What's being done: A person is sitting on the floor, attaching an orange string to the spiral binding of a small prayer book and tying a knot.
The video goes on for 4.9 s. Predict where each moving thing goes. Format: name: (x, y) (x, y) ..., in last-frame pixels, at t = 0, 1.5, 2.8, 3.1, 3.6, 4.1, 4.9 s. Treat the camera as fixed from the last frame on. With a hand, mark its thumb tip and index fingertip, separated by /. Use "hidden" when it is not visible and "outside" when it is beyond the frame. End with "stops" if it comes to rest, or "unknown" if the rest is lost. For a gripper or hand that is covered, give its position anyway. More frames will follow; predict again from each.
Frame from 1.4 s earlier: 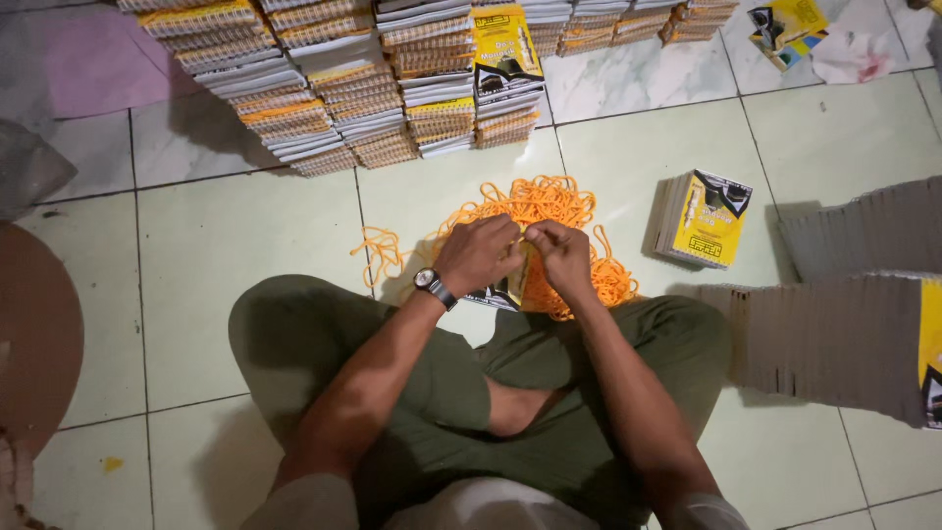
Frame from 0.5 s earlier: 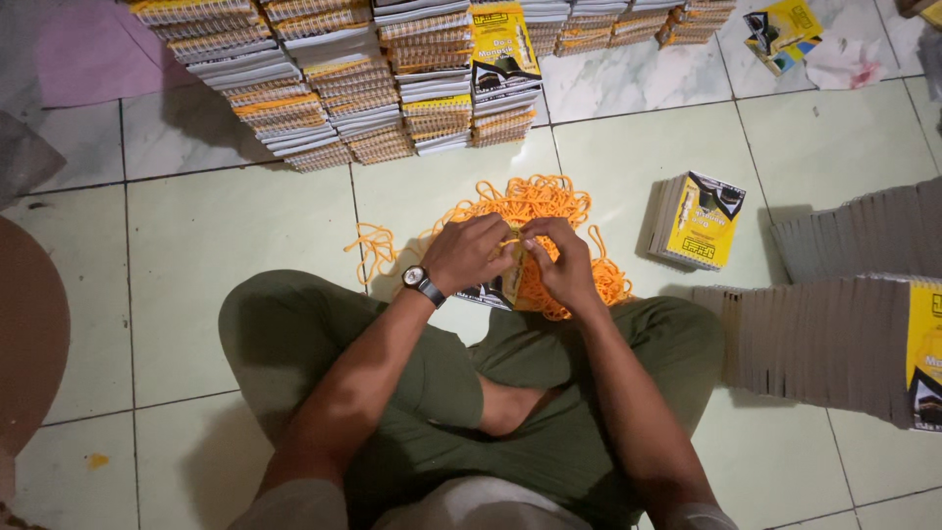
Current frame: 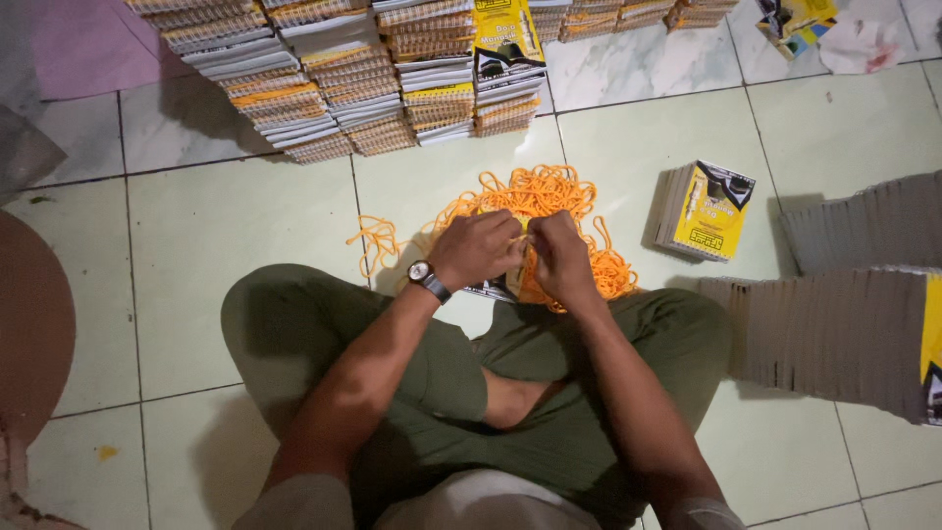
yellow spiral-bound prayer book: (505, 266) (505, 266) (494, 235) (426, 195) (490, 432) (484, 336) (496, 389)
orange string: (523, 237) (516, 243) (649, 240) (609, 208) (560, 316) (554, 257) (524, 334)
left hand: (520, 244)/(516, 237) (514, 249)/(504, 243) (482, 209)/(477, 203) (402, 157)/(412, 142) (531, 388)/(535, 393) (497, 294)/(495, 290) (529, 343)/(517, 342)
right hand: (530, 236)/(530, 235) (524, 247)/(529, 245) (891, 277)/(904, 298) (836, 221)/(800, 208) (565, 146)/(547, 156) (629, 147)/(593, 168) (483, 294)/(498, 306)

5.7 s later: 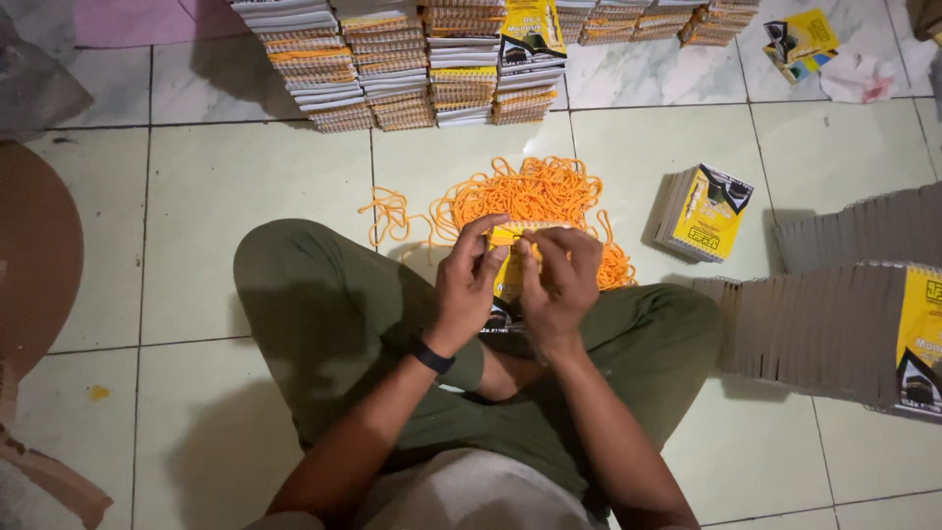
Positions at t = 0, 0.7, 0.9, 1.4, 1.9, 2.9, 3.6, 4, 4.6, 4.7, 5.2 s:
yellow spiral-bound prayer book: (506, 280) (515, 279) (510, 281) (508, 283) (514, 277) (508, 228) (529, 192) (570, 1) (539, 28) (540, 28) (539, 16)
orange string: (515, 236) (524, 235) (521, 237) (517, 238) (524, 234) (518, 170) hidden hidden hidden hidden hidden
left hand: (503, 242)/(506, 209) (519, 237)/(508, 218) (507, 236)/(496, 218) (507, 232)/(493, 219) (517, 220)/(503, 207) (493, 165)/(486, 157) (510, 153)/(508, 149) (507, 170)/(501, 170) (519, 192)/(511, 185) (516, 195)/(514, 188) (525, 201)/(529, 188)
right hand: (525, 241)/(526, 232) (538, 236)/(542, 243) (521, 245)/(532, 245) (522, 242)/(527, 247) (528, 231)/(530, 242) (531, 221)/(569, 190) (553, 173)/(554, 145) (581, 8)/(617, 22) (557, 55)/(576, 57) (559, 56)/(577, 57) (564, 54)/(575, 41)

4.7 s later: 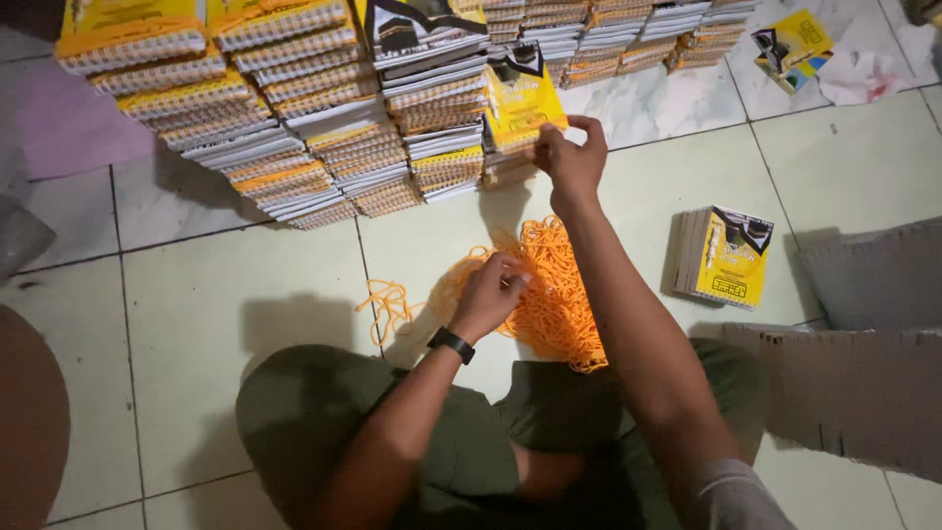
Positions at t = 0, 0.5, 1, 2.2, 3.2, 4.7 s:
yellow spiral-bound prayer book: (523, 97) (520, 86) (507, 70) (514, 86) (517, 103) (517, 103)
yellow spiral-bound prayer book: (736, 258) (736, 258) (736, 258) (736, 258) (742, 245) (534, 335)
left hand: (523, 275)/(518, 265) (534, 283)/(535, 267) (508, 129)/(563, 107) (543, 157)/(554, 123) (530, 339)/(541, 309) (526, 321)/(532, 304)
right hand: (547, 125)/(566, 120) (553, 123)/(562, 104) (563, 267)/(558, 255) (565, 276)/(561, 264) (708, 279)/(724, 253) (547, 315)/(561, 297)

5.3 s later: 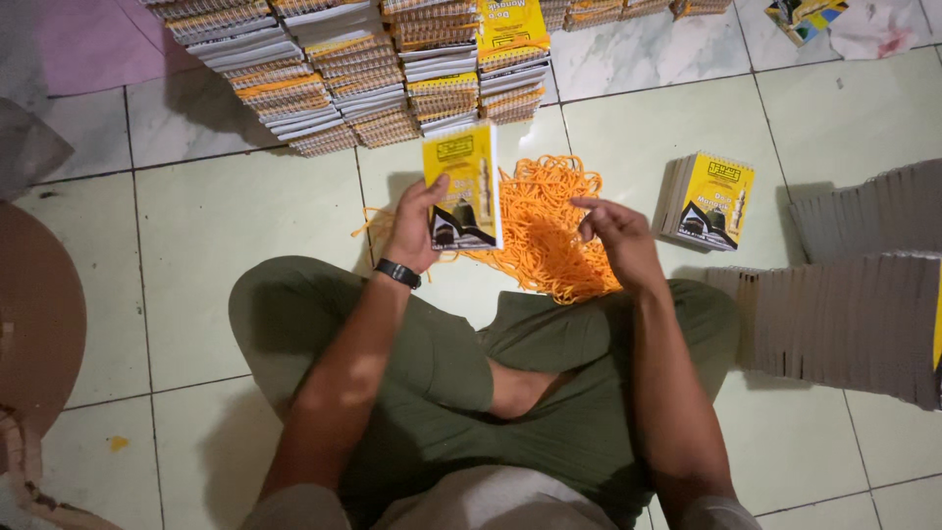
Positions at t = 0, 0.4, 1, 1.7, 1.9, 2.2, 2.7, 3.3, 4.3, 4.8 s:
yellow spiral-bound prayer book: (464, 187) (512, 249) (523, 257) (507, 230) (511, 238) (512, 239) (518, 247) stops
orange string: hidden hidden hidden (596, 197) (608, 203) (608, 204) (587, 207) (604, 219) (562, 225) (559, 222)
left hand: (456, 175)/(460, 181) (509, 235)/(508, 231) (521, 251)/(519, 248) (502, 221)/(506, 205) (507, 231)/(508, 210) (509, 238)/(512, 211) (512, 246)/(521, 220) (488, 240)/(495, 224) (512, 243)/(520, 219) (516, 242)/(520, 218)
right hand: (595, 209)/(575, 200) (520, 233)/(510, 232) (538, 232)/(550, 203) (612, 192)/(623, 177) (600, 202)/(619, 177) (600, 201)/(626, 166) (583, 204)/(607, 172) (596, 214)/(613, 181) (574, 220)/(568, 187) (572, 216)/(567, 194)

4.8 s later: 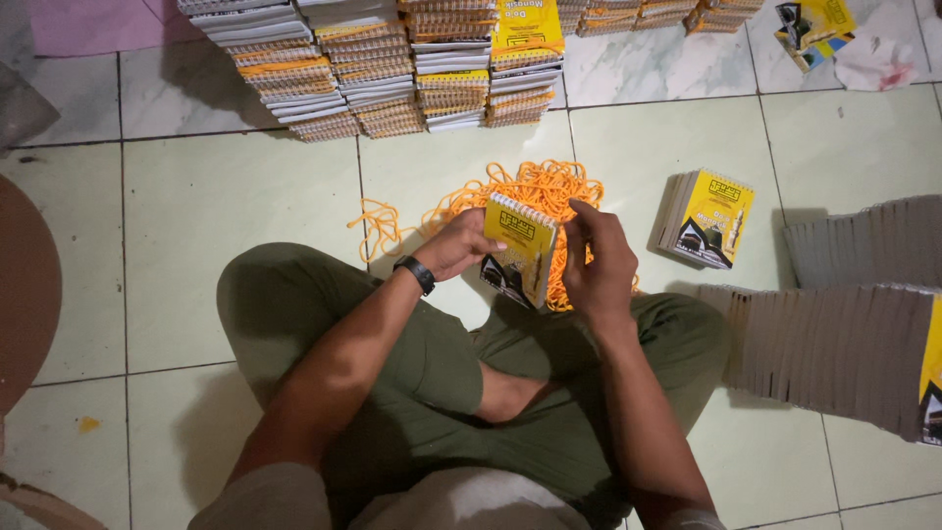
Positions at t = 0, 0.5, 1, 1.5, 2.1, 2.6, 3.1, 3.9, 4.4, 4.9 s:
yellow spiral-bound prayer book: (518, 252) (517, 255) (518, 254) (518, 254) (515, 255) (513, 257) (516, 256) (505, 259) (482, 260) (500, 253)
orange string: (564, 231) (555, 231) (564, 236) (571, 233) (553, 228) (543, 230) (554, 236) (536, 220) (463, 202) (557, 233)
left hand: (516, 247)/(522, 223) (521, 247)/(530, 229) (518, 248)/(523, 231) (518, 252)/(523, 228) (517, 255)/(525, 229) (511, 260)/(524, 230) (516, 255)/(524, 229) (510, 204)/(516, 196) (449, 169)/(459, 171) (403, 147)/(415, 143)
right hand: (577, 226)/(574, 204) (541, 229)/(560, 196) (580, 230)/(572, 203) (585, 227)/(584, 205) (554, 224)/(569, 201) (531, 231)/(558, 198) (533, 233)/(575, 185) (546, 230)/(561, 199) (509, 242)/(523, 211) (615, 217)/(610, 216)

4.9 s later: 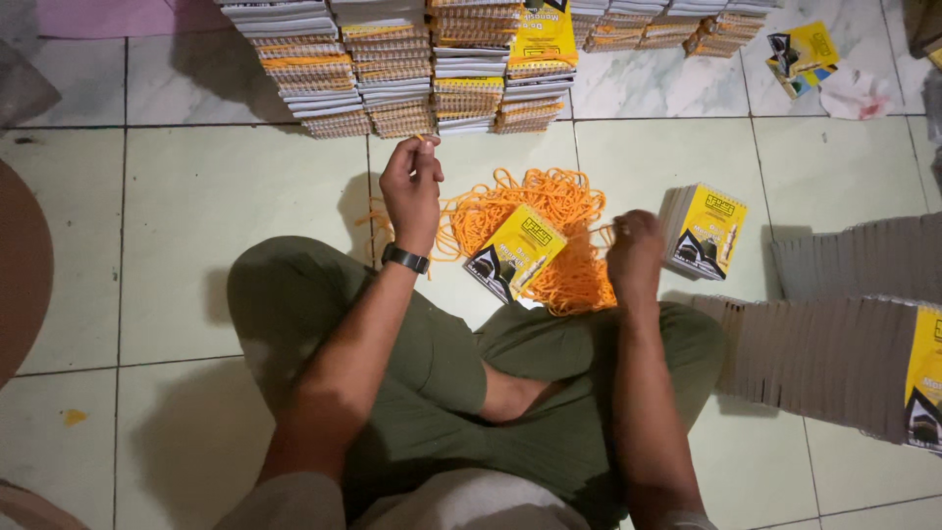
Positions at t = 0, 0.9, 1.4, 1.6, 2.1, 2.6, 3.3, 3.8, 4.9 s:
orange string: (567, 236) (614, 224) (533, 230) (519, 237) (508, 236) (478, 187) (463, 181) (454, 180) (534, 257)
left hand: (426, 144)/(437, 141) (440, 151)/(448, 150) (530, 230)/(536, 233) (528, 227)/(534, 224) (512, 216)/(519, 212) (473, 172)/(482, 170) (457, 158)/(467, 156) (444, 154)/(453, 149) (540, 256)/(539, 259)
right hand: (619, 224)/(614, 223) (679, 256)/(699, 229) (545, 224)/(551, 229) (538, 232)/(543, 242) (529, 268)/(527, 262) (540, 290)/(541, 296) (552, 304)/(564, 295) (551, 305)/(565, 294) (535, 259)/(535, 242)

